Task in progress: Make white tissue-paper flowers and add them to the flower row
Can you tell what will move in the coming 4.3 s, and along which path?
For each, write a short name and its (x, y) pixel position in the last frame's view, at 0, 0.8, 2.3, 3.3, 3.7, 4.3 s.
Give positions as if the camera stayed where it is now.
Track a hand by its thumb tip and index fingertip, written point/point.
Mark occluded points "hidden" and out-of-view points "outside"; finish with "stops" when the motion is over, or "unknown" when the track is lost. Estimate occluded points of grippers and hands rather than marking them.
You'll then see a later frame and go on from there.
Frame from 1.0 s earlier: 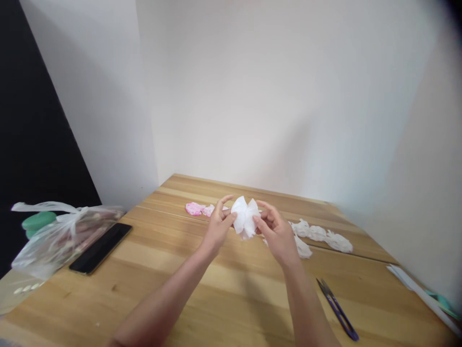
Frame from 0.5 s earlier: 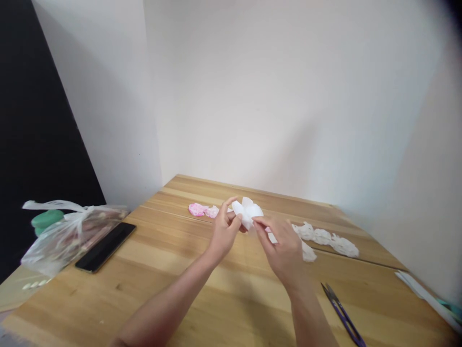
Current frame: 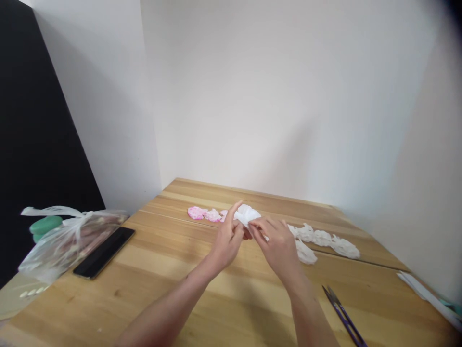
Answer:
left hand: (242, 224)/(239, 202) (238, 223)/(235, 201) (239, 222)/(236, 201) (238, 213)/(236, 215) (242, 221)/(242, 225) (249, 225)/(245, 226)
right hand: (252, 227)/(250, 229) (249, 228)/(247, 227) (256, 221)/(252, 221) (251, 223)/(246, 225) (250, 222)/(251, 220) (257, 217)/(255, 229)

